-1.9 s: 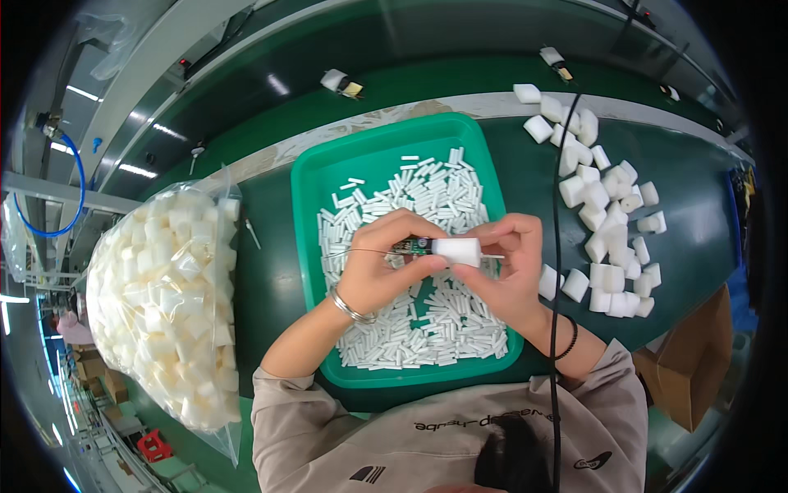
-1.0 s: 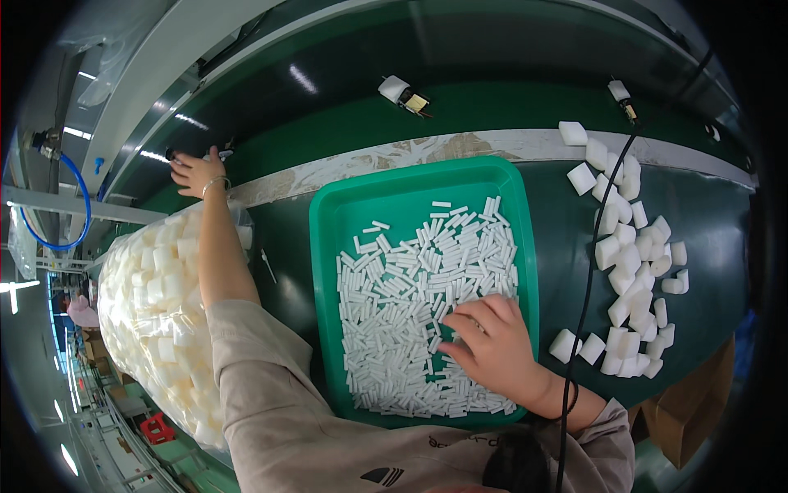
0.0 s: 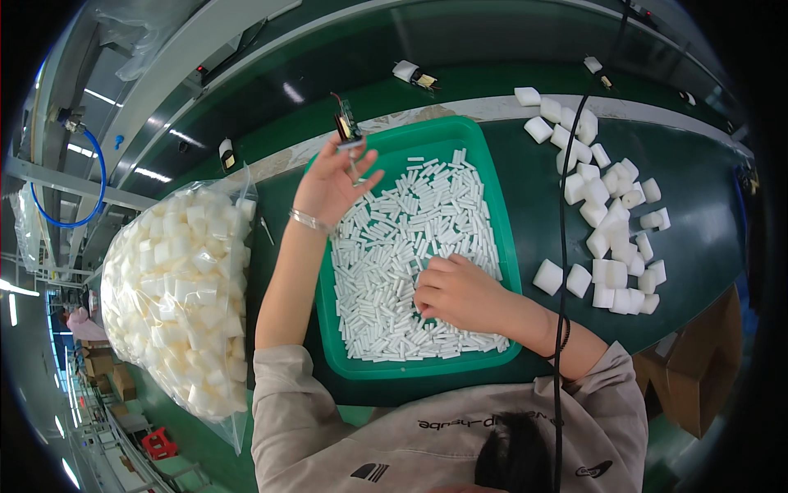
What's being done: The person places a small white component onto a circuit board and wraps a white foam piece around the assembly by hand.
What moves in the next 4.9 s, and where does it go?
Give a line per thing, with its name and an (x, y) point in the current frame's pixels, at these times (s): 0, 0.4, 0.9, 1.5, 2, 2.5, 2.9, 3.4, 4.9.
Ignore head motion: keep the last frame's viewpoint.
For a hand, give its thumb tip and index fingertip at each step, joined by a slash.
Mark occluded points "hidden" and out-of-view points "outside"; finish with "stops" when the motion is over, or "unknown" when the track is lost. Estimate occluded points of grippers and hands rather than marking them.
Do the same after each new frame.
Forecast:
circuit board assembly with battery: (346, 127) (387, 175) (380, 197) (386, 202) (410, 235) (414, 235) (419, 245) (413, 226) (422, 260)
white foam piece: (549, 277) (549, 277) (549, 277) (549, 277) (549, 277) (549, 277) (549, 277) (549, 275) (466, 267)
left hand: (346, 150)/(351, 131) (394, 194)/(402, 167) (404, 226)/(397, 189) (410, 235)/(396, 194) (440, 266)/(432, 229) (444, 265)/(428, 233) (444, 274)/(430, 241) (440, 256)/(429, 222) (447, 296)/(447, 258)
right hand: (430, 319)/(431, 305) (434, 307)/(438, 289) (448, 262)/(443, 245) (453, 257)/(450, 242) (466, 253)/(466, 237) (461, 261)/(464, 250) (470, 267)/(468, 253) (554, 288)/(550, 250) (458, 293)/(487, 268)

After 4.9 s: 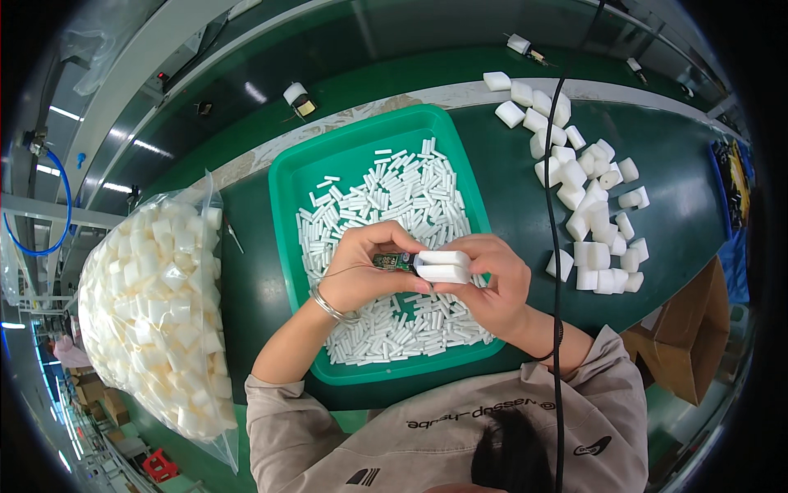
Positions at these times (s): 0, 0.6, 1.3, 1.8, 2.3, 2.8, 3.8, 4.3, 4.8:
circuit board assembly with battery: (395, 261) (290, 158) (201, 147) stops
circuit board assembly with battery: (204, 108) (204, 108) (204, 108) (256, 70) (378, 189) (376, 207) (397, 261) (396, 253) (404, 264)
white foam piece: (443, 266) (308, 136) (209, 125) stops
small white tube: hidden hidden hidden hidden (443, 244) (446, 238) (437, 264) (436, 260) (437, 271)
left hand: (425, 293)/(421, 253) (301, 147)/(300, 143) (226, 111)/(221, 97) (263, 100)/(249, 97) (356, 193)/(360, 172) (361, 218)/(358, 195) (428, 287)/(421, 248) (430, 284)/(409, 250) (429, 292)/(416, 259)
right hand: (436, 290)/(465, 262) (434, 285)/(441, 251) (432, 300)/(424, 290) (436, 293)/(425, 275) (444, 253)/(445, 236) (455, 254)/(450, 235) (450, 269)/(452, 256) (446, 273)/(451, 257) (454, 281)/(457, 272)

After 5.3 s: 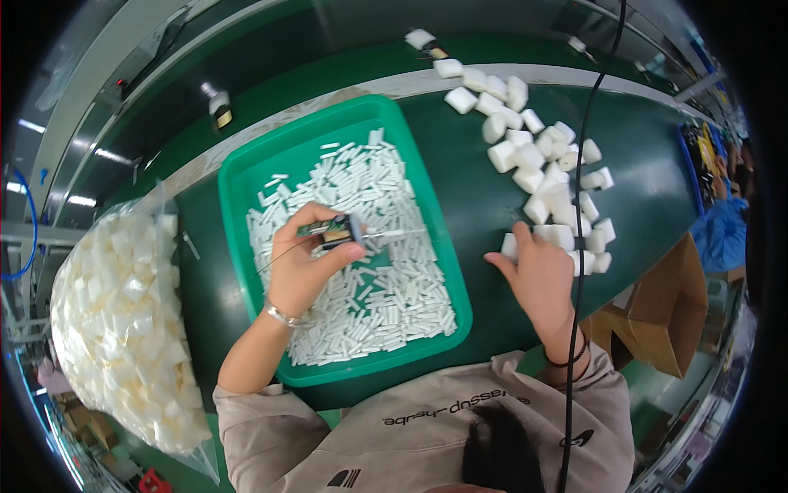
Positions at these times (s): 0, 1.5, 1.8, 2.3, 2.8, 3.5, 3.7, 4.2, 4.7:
circuit board assembly with battery: (335, 232) (349, 261) (354, 270) (345, 254) (316, 221) (137, 172) stops
circuit board assembly with battery: (138, 161) (138, 161) (138, 161) (138, 161) (138, 161) (180, 117) (186, 111) (202, 101) (190, 93)
white foam piece: (511, 248) (401, 261) (404, 268) (397, 253) (362, 210) (137, 156) stops
left hand: (363, 252)/(343, 224) (381, 284)/(372, 250) (385, 291)/(379, 259) (381, 273)/(373, 241) (333, 219)/(325, 195) (217, 118)/(203, 109) (217, 127)/(207, 127) (206, 119)/(192, 133) (205, 102)/(198, 106)
right hand: (498, 254)/(524, 237) (399, 284)/(418, 245) (396, 294)/(421, 273) (401, 273)/(410, 235) (398, 271)/(415, 230) (393, 277)/(387, 254) (393, 280)/(389, 257) (389, 281)/(390, 254) (392, 295)/(396, 282)

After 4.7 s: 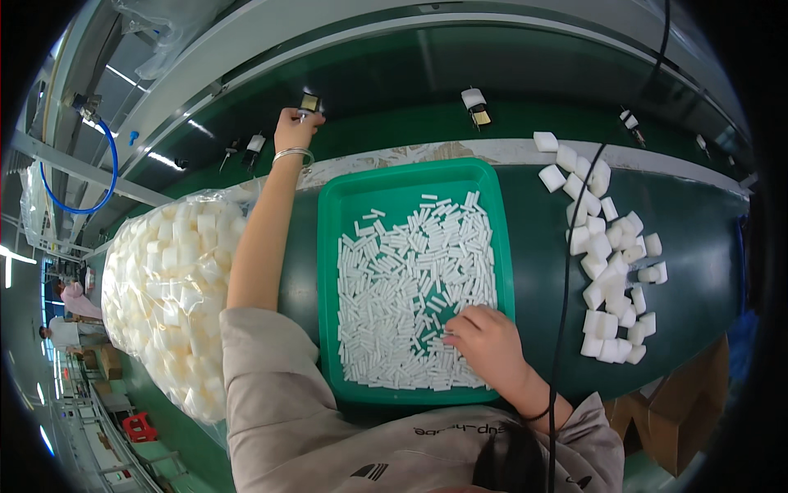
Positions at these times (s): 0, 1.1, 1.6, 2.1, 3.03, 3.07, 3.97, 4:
circuit board assembly with battery: (310, 105) (412, 303) (420, 291) (440, 329) (401, 300) (402, 298) (421, 309) (419, 318)
white foam piece: (545, 142) (545, 142) (545, 142) (545, 142) (545, 142) (545, 142) (509, 276) (508, 277)
small white tube: hidden (484, 305) (479, 310) (471, 312) (470, 282) (471, 280) hidden hidden
left hand: (320, 114)/(311, 115) (440, 311)/(445, 288) (435, 296)/(443, 281) (460, 337)/(463, 302) (460, 292)/(447, 269) (458, 292)/(446, 267) (472, 306)/(470, 275) (473, 313)/(472, 282)
right hand: (453, 341)/(461, 332) (494, 310)/(491, 305) (489, 314)/(485, 310) (489, 318)/(493, 313) (536, 144)/(540, 109) (539, 149)/(541, 117) (515, 264)/(520, 234) (504, 272)/(508, 239)

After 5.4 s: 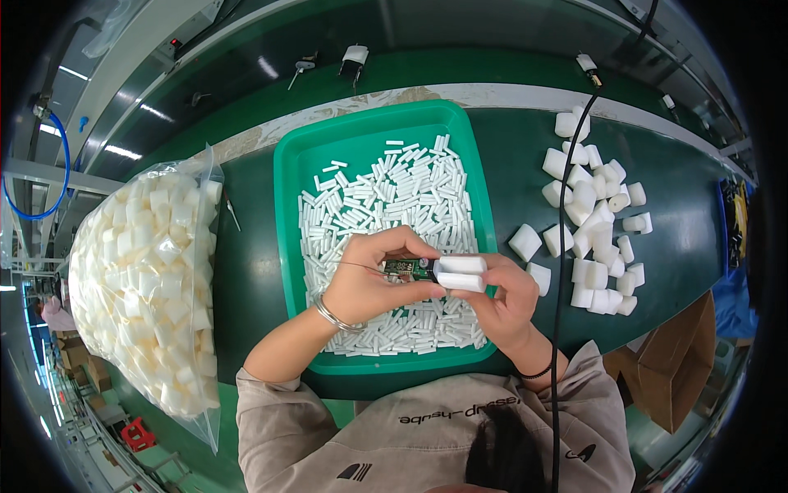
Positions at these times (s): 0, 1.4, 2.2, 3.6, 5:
circuit board assembly with battery: (410, 267) (242, 90) stops
circuit board assembly with battery: (305, 64) (346, 44) (390, 214) (429, 280) (400, 259)
white foam piece: (462, 272) (253, 75) stops
white foam piece: (558, 239) (558, 239) (558, 239) (558, 239) (458, 268)
left hand: (439, 293)/(433, 260) (357, 47)/(334, 45) (392, 230)/(388, 185) (433, 287)/(426, 246) (401, 257)/(390, 220)
right hand: (453, 289)/(477, 268) (441, 301)/(440, 293) (454, 264)/(448, 249) (456, 282)/(467, 274) (463, 271)/(456, 239)

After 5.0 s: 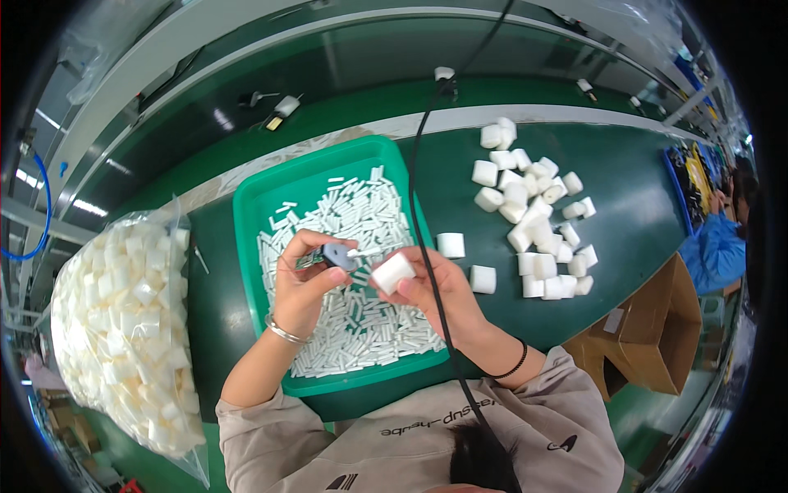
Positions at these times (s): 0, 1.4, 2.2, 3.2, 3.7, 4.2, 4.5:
circuit board assembly with battery: (327, 258) (321, 269) (223, 148) stops
circuit board assembly with battery: (250, 99) (250, 99) (250, 99) (340, 248) (352, 261) (364, 275) (363, 278)
white foam piece: (393, 274) (374, 274) (236, 137) stops
small white tube: hidden hidden hidden (389, 274) (400, 257) (396, 252) (407, 273)
left hand: (345, 274)/(333, 245) (380, 299)/(373, 270) (266, 92)/(264, 70) (368, 266)/(360, 218) (357, 260)/(369, 243) (384, 297)/(400, 235) (376, 321)/(401, 268)
right hand: (403, 279)/(394, 254) (388, 300)/(424, 264) (396, 316)/(382, 302) (399, 277)/(394, 261) (404, 263)/(402, 243) (404, 264)/(407, 246) (419, 264)/(432, 242)

